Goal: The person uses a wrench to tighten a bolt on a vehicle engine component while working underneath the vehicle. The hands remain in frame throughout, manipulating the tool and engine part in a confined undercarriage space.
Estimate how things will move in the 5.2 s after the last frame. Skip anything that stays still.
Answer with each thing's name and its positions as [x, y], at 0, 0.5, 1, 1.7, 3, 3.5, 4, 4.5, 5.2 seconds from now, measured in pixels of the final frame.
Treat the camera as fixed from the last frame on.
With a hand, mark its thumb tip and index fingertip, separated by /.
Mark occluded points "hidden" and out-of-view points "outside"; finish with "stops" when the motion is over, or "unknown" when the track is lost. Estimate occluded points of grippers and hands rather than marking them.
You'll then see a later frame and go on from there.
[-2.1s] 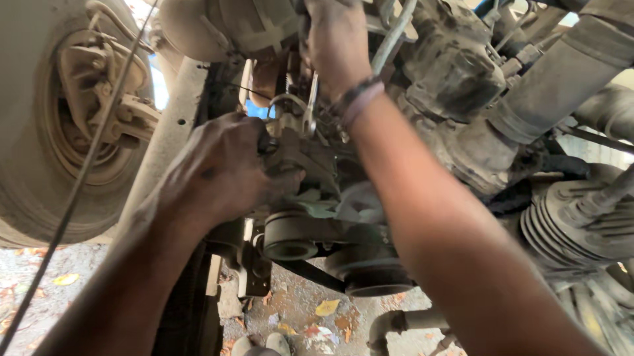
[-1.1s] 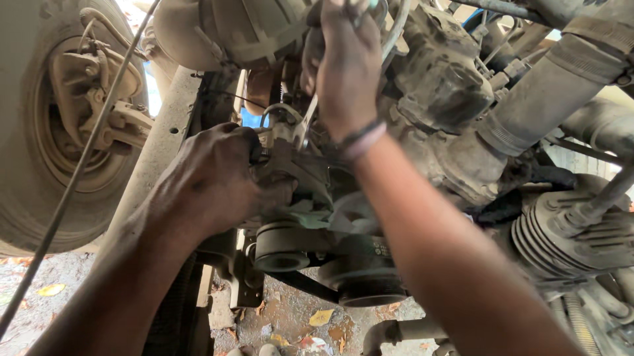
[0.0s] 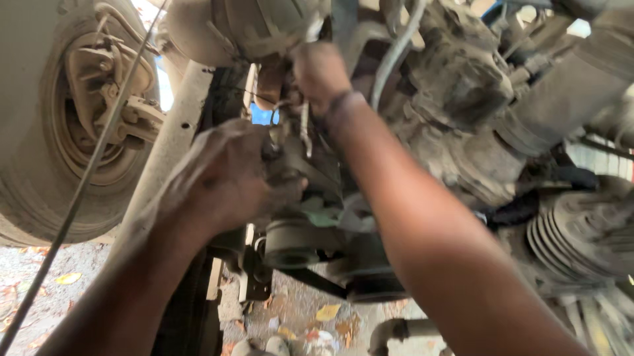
silver open-ended wrench: [305, 113] [309, 140] [319, 95] [313, 96] [300, 109] [308, 137] [319, 108] [310, 122] [311, 135]
right hand: [287, 38]/[284, 59] [330, 32]/[320, 57] [317, 11]/[314, 33] [314, 24]/[310, 37] [287, 39]/[287, 58] [349, 24]/[331, 52] [314, 33]/[315, 46] [307, 22]/[306, 52] [335, 24]/[326, 66]

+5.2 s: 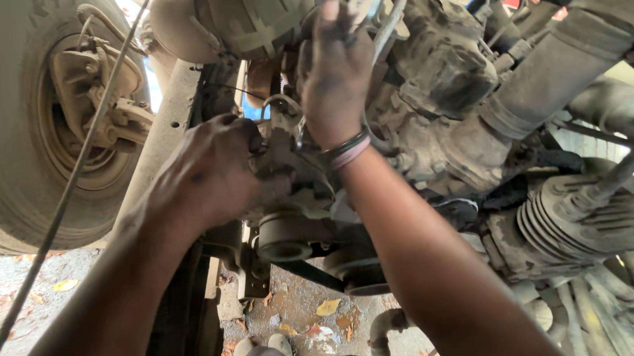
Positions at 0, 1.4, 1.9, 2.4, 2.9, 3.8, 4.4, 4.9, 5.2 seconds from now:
silver open-ended wrench: [301, 125] [295, 132] [312, 87] [292, 100] [297, 128] [298, 123] [300, 112] [295, 101] [306, 92]
left hand: [297, 185]/[263, 154] [301, 186]/[272, 151] [297, 181]/[253, 141] [293, 178]/[258, 155] [297, 183]/[259, 160] [288, 181]/[260, 159] [293, 183]/[265, 158] [296, 183]/[259, 151] [295, 184]/[253, 165]
right hand: [320, 11]/[313, 54] [323, 19]/[312, 48] [311, 5]/[308, 27] [273, 31]/[275, 56] [329, 25]/[315, 51] [322, 13]/[316, 59] [324, 16]/[311, 39] [283, 26]/[277, 32] outside/[300, 26]

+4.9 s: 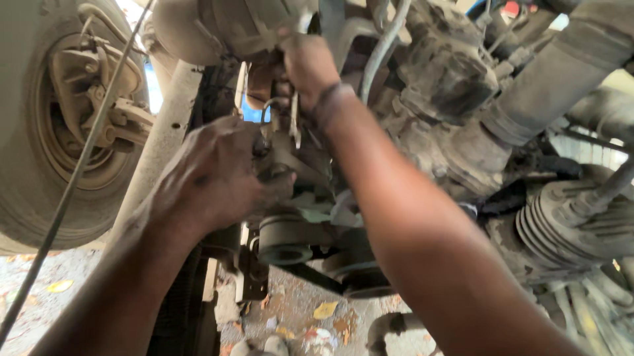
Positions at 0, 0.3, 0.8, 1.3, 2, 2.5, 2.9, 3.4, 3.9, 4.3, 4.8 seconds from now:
silver open-ended wrench: [294, 104] [305, 95] [291, 101] [295, 135] [297, 117] [290, 88] [297, 129] [310, 93] [285, 101] [295, 110] [290, 101]
left hand: [295, 186]/[258, 154] [294, 187]/[252, 167] [296, 192]/[250, 155] [298, 185]/[264, 155] [296, 183]/[266, 154] [292, 180]/[250, 145] [294, 186]/[268, 160] [299, 185]/[246, 145] [298, 185]/[253, 142] [291, 182]/[264, 156] [296, 179]/[260, 142]
right hand: [282, 29]/[277, 35] outside/[300, 30] [281, 43]/[279, 56] [332, 31]/[318, 43] [316, 18]/[307, 38] [299, 19]/[295, 37] [317, 18]/[308, 53] [307, 7]/[303, 27] [275, 50]/[283, 56] [317, 33]/[312, 55] [271, 36]/[270, 53]

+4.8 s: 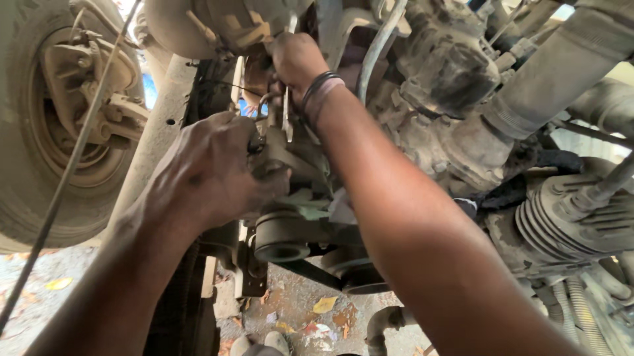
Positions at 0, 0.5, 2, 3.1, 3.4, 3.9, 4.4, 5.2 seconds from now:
silver open-ended wrench: [287, 99] [299, 84] [294, 132] [305, 97] [296, 118] [302, 82] [296, 113] [292, 114]
left hand: [293, 178]/[257, 140] [291, 179]/[250, 147] [282, 175]/[264, 154] [290, 183]/[254, 149] [289, 182]/[261, 158] [290, 179]/[259, 145] [290, 186]/[256, 156] [290, 183]/[251, 152]
right hand: [268, 32]/[267, 49] outside/[298, 22] outside/[295, 41] outside/[315, 32] [308, 1]/[302, 35] [305, 6]/[299, 29] [280, 28]/[275, 48] [270, 36]/[264, 42]

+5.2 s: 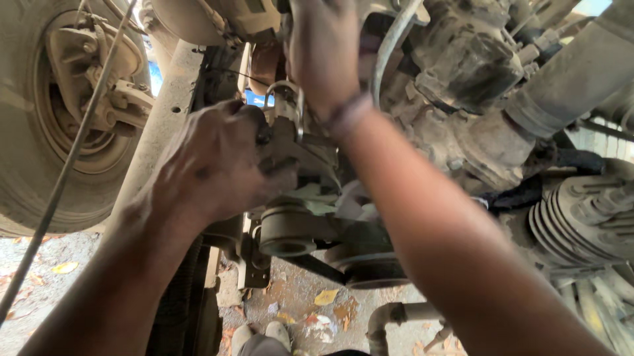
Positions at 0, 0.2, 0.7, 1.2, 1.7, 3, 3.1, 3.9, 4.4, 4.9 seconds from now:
silver open-ended wrench: [300, 101] [290, 80] [303, 103] [306, 68] [300, 105] [302, 90] [300, 123] [312, 85] [291, 77] [303, 109]
left hand: [297, 174]/[258, 140] [295, 171]/[262, 138] [294, 164]/[268, 132] [299, 170]/[262, 143] [299, 169]/[261, 134] [298, 176]/[272, 138] [295, 172]/[278, 137] [294, 172]/[269, 144] [302, 174]/[266, 125] [298, 176]/[269, 145]
right hand: [279, 16]/[272, 22] [271, 24]/[268, 32] [314, 12]/outside outside/[300, 6] outside/[291, 12] outside/[316, 9] outside/[309, 30] outside/[316, 11] [274, 9]/[279, 33] outside/[317, 28]

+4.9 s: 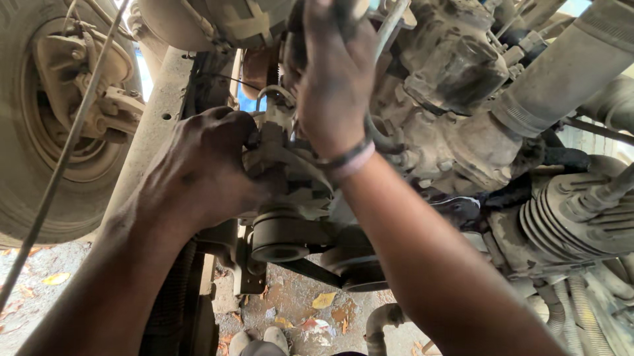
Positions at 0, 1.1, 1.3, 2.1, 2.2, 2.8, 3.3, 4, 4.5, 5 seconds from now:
silver open-ended wrench: [295, 123] [296, 118] [290, 128] [304, 87] [295, 123] [286, 85] [299, 114] [305, 78] [289, 102] [301, 79]
left hand: [291, 189]/[263, 158] [285, 180]/[270, 155] [288, 185]/[269, 161] [287, 185]/[256, 157] [284, 180]/[260, 157] [280, 174]/[262, 152] [290, 187]/[264, 160] [291, 190]/[260, 158] [288, 185]/[257, 150] [287, 189]/[252, 167]
right hand: [323, 6]/[307, 45] [341, 3]/[319, 44] outside/[302, 40] outside/[313, 19] [319, 10]/[317, 37] [269, 26]/[267, 39] [315, 26]/[310, 40] [292, 16]/[289, 12] [283, 21]/[280, 26] [298, 12]/[300, 15]

